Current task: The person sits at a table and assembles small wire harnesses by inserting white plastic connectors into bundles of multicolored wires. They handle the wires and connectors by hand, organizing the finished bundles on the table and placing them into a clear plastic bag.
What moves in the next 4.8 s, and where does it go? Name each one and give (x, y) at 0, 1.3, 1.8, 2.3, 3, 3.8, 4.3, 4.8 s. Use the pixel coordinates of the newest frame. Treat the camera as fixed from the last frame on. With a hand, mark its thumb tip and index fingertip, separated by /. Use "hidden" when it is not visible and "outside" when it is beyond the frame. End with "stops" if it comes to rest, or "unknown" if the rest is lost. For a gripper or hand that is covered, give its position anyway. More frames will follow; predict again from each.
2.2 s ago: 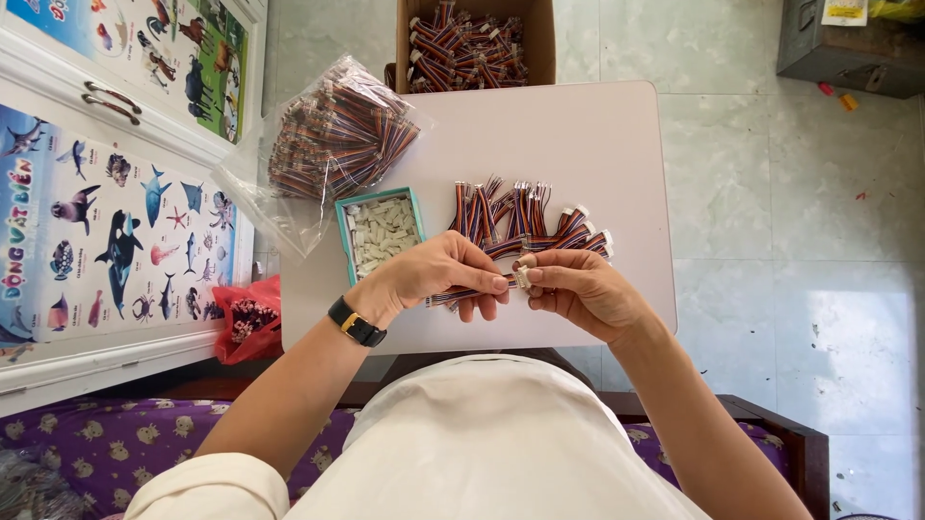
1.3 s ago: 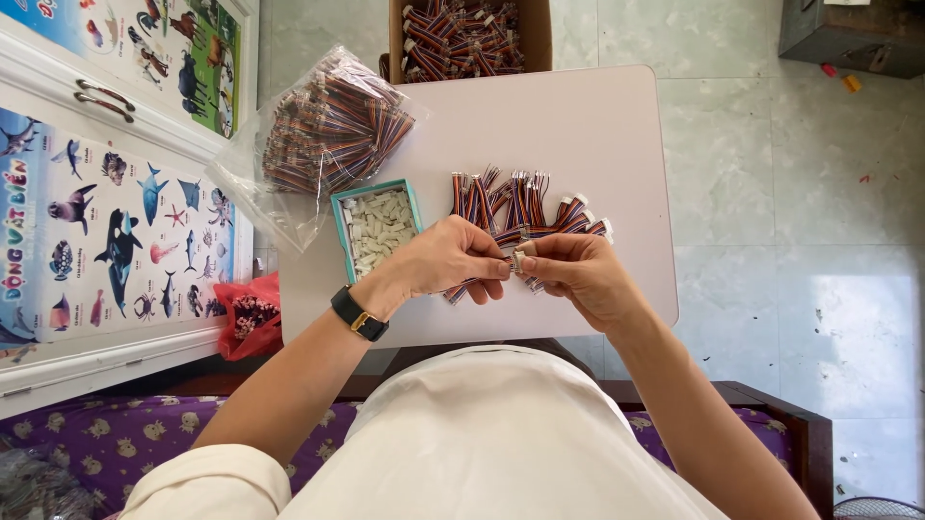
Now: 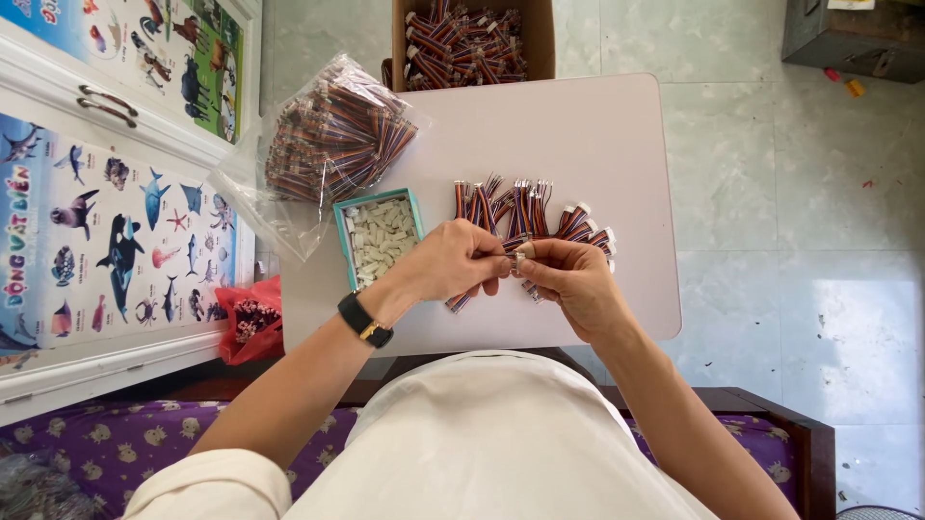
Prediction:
multicolored ribbon wire: (477, 286) (512, 243) (515, 247) (564, 241) stops
multicolored ribbon wire: hidden hidden hidden hidden (500, 263) (480, 282) (492, 288) (469, 293)
small white connector: (519, 259) (527, 249) (528, 254) (603, 241) (598, 244) hidden hidden hidden
left hand: (506, 267)/(509, 281) (511, 259)/(504, 262) (514, 261)/(509, 265) (464, 289)/(463, 293) (510, 252)/(518, 253) (503, 262)/(512, 268) (519, 292)/(524, 299) (510, 287)/(508, 295)
right hand: (519, 269)/(518, 255) (529, 253)/(527, 243) (530, 259)/(526, 247) (604, 243)/(608, 238) (502, 296)/(493, 293) (535, 270)/(524, 235) (525, 270)/(509, 254) (540, 275)/(526, 258)

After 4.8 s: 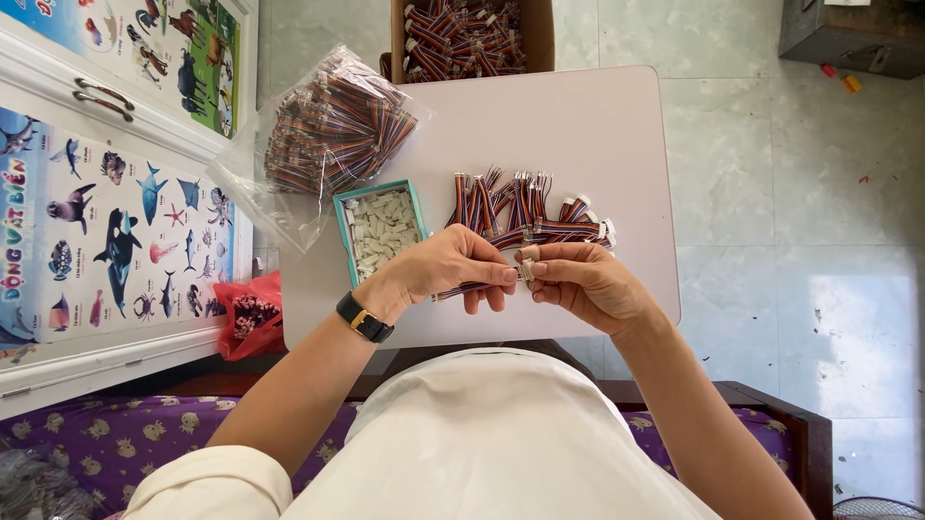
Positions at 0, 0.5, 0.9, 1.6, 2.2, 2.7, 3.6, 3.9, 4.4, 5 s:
multicolored ribbon wire: (471, 286) (473, 285) (465, 286) (487, 279) (502, 269) (498, 273) (497, 267) (503, 232) (510, 227) (507, 225)
small white connector: (528, 269) (526, 269) (523, 272) (522, 273) (521, 266) (516, 268) (516, 257) (532, 238) stops
left hand: (513, 279)/(510, 288) (514, 282)/(510, 288) (511, 282)/(514, 281) (513, 284)/(515, 288) (519, 275)/(520, 286) (508, 274)/(505, 285) (503, 270)/(508, 277) (520, 238)/(519, 220) (514, 243)/(506, 239) (514, 244)/(512, 245)
right hand: (542, 267)/(528, 251) (543, 267)/(529, 250) (537, 271)/(529, 256) (531, 272)/(526, 261) (525, 267)/(525, 257) (521, 274)/(521, 263) (515, 269)/(517, 257) (539, 241)/(537, 231) (534, 237)/(532, 230) (534, 234)/(530, 228)

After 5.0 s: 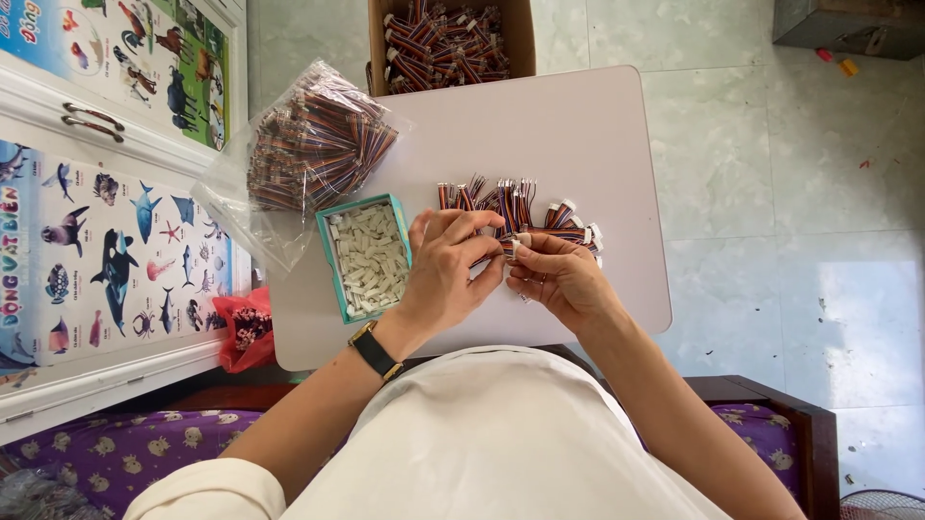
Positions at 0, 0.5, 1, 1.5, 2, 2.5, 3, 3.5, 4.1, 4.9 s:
multicolored ribbon wire: (496, 240) (495, 236) (499, 236) (563, 243) hidden hidden hidden hidden hidden hidden
small white connector: (516, 247) (514, 243) (518, 241) (587, 243) hidden hidden hidden hidden hidden hidden
bunch of wire harnesses with white connectors: (569, 228) (569, 228) (569, 228) (569, 228) (598, 244) (627, 203) (544, 123) (444, 38) hidden hidden
clear plastic zip bag: (308, 156) (308, 156) (308, 156) (308, 156) (308, 156) (308, 156) (308, 156) (308, 156) (344, 161) (317, 109)
large bunch of multicolored wires: (321, 146) (321, 146) (321, 146) (321, 146) (321, 146) (321, 146) (321, 146) (321, 146) (321, 146) (348, 125)
multicolored ribbon wire: hidden hidden hidden (483, 266) (483, 266) (483, 266) (518, 262) (536, 265) (546, 230) hidden
left hand: (502, 259)/(500, 260) (503, 252)/(501, 253) (510, 253)/(506, 254) (550, 275)/(553, 257) (557, 273)/(574, 223) (571, 252)/(571, 216) (512, 159)/(503, 160) (420, 40)/(424, 68) (316, 192)/(275, 187) (280, 24)/(277, 45)
right hand: (523, 246)/(520, 240) (519, 246)/(519, 240) (525, 245)/(525, 237) (583, 248)/(585, 246) (605, 259)/(606, 268) (630, 253)/(633, 262) (525, 264)/(519, 249) (535, 264)/(536, 251) (532, 230)/(537, 215) (477, 203)/(493, 184)

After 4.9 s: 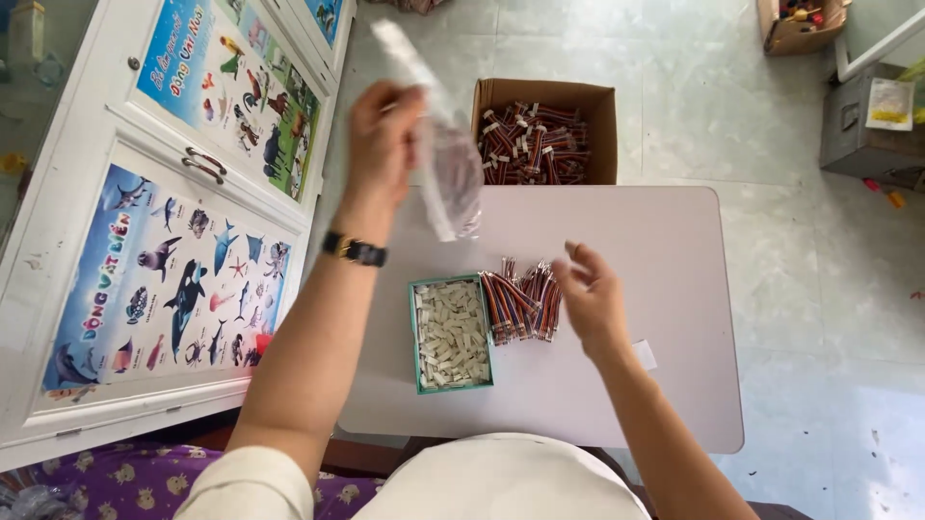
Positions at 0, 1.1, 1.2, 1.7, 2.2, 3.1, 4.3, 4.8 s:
clear plastic zip bag: (445, 162) (654, 334) (642, 327) (627, 317) (624, 319) (750, 246) (618, 292) (607, 303)
large bunch of multicolored wires: (457, 176) (650, 331) (641, 328) (628, 315) (626, 317) (687, 247) (624, 296) (602, 309)
white paper label: hidden hidden hidden hidden hidden hidden (646, 235) (634, 259)
left hand: (423, 90)/(415, 106) (650, 257)/(633, 284) (643, 288)/(622, 289) (572, 294)/(570, 295) (554, 289)/(557, 292) (710, 138)/(729, 115) (613, 310)/(551, 278) (578, 319)/(543, 276)
right hand: (553, 258)/(566, 244) (639, 317)/(637, 310) (621, 311)/(624, 308) (571, 310)/(572, 315) (562, 306)/(562, 309) (903, 315)/(906, 334) (670, 252)/(663, 275) (704, 274)/(702, 277)

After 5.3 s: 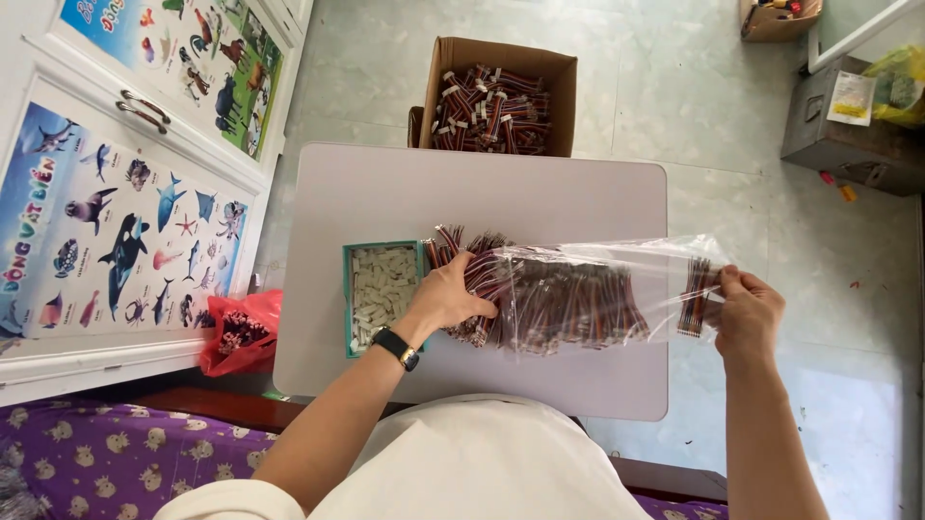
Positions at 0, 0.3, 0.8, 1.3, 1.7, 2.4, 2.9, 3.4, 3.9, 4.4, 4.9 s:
clear plastic zip bag: (607, 293) (616, 296) (618, 308) (623, 296) (617, 291) (599, 242) (637, 234) (659, 226) (687, 212) (606, 144) (312, 152)
large bunch of multicolored wires: (556, 299) (553, 303) (554, 303) (560, 299) (529, 295) (499, 286) (510, 285) (511, 304) (527, 307) (526, 296) (513, 281)
white paper label: (590, 254) (599, 261) (602, 266) (605, 260) (567, 256) hidden hidden hidden hidden hidden (555, 239)
left hand: (493, 313)/(468, 257) (490, 320)/(472, 260) (495, 316)/(474, 252) (496, 292)/(464, 232) (536, 315)/(512, 239) (592, 246)/(561, 263) (632, 223)/(584, 265) (662, 195)/(618, 241) (620, 136)/(623, 178) (442, 68)/(471, 78) (180, 127)/(211, 121)
right hand: (730, 266)/(718, 271) (736, 276)/(730, 277) (720, 290)/(714, 293) (735, 296)/(719, 302) (669, 266)/(659, 273) (631, 250)/(632, 218) (635, 256)/(618, 231) (641, 246)/(603, 224) (656, 230)/(598, 205) (609, 225)/(582, 238) (608, 228)/(590, 229)

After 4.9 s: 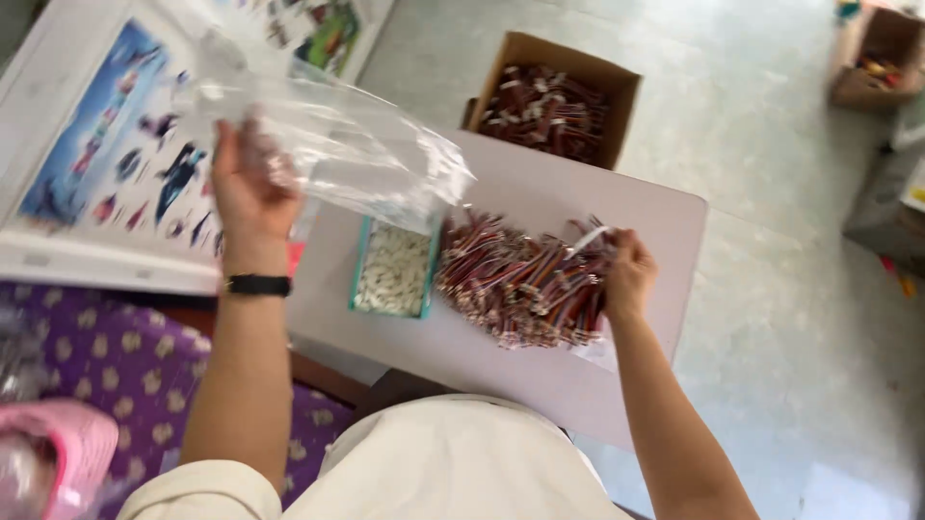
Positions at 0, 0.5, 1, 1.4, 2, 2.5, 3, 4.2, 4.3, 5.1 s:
clear plastic zip bag: (340, 142) (157, 331) (61, 446) outside hidden hidden hidden hidden hidden hidden
large bunch of multicolored wires: (528, 282) (597, 324) (536, 297) stops
teal box of white connectors: (395, 263) (395, 263) (395, 263) (395, 263) (356, 305) (396, 296) stops
handful of white connectors: hidden hidden hidden hidden hidden (385, 289) (446, 315) hidden hidden (528, 336)
multicolored ribbon wire: hidden hidden hidden hidden hidden hidden hidden (485, 320) (482, 342) (455, 333)
left hand: (220, 123)/(248, 118) (121, 346)/(134, 350) (11, 449)/outside (253, 341)/(249, 328) (334, 299)/(338, 284) (338, 261)/(341, 251) (393, 243)/(395, 243) (490, 299)/(503, 298) (499, 322)/(510, 324) (476, 320)/(485, 322)
right hand: (626, 233)/(607, 234) (725, 354)/(703, 337) (757, 301)/(752, 302) (380, 303)/(401, 265) (370, 333)/(372, 319) (372, 256)/(372, 277) (446, 275)/(436, 283) (506, 348)/(496, 347) (527, 327)/(514, 329) (516, 292)/(490, 285)

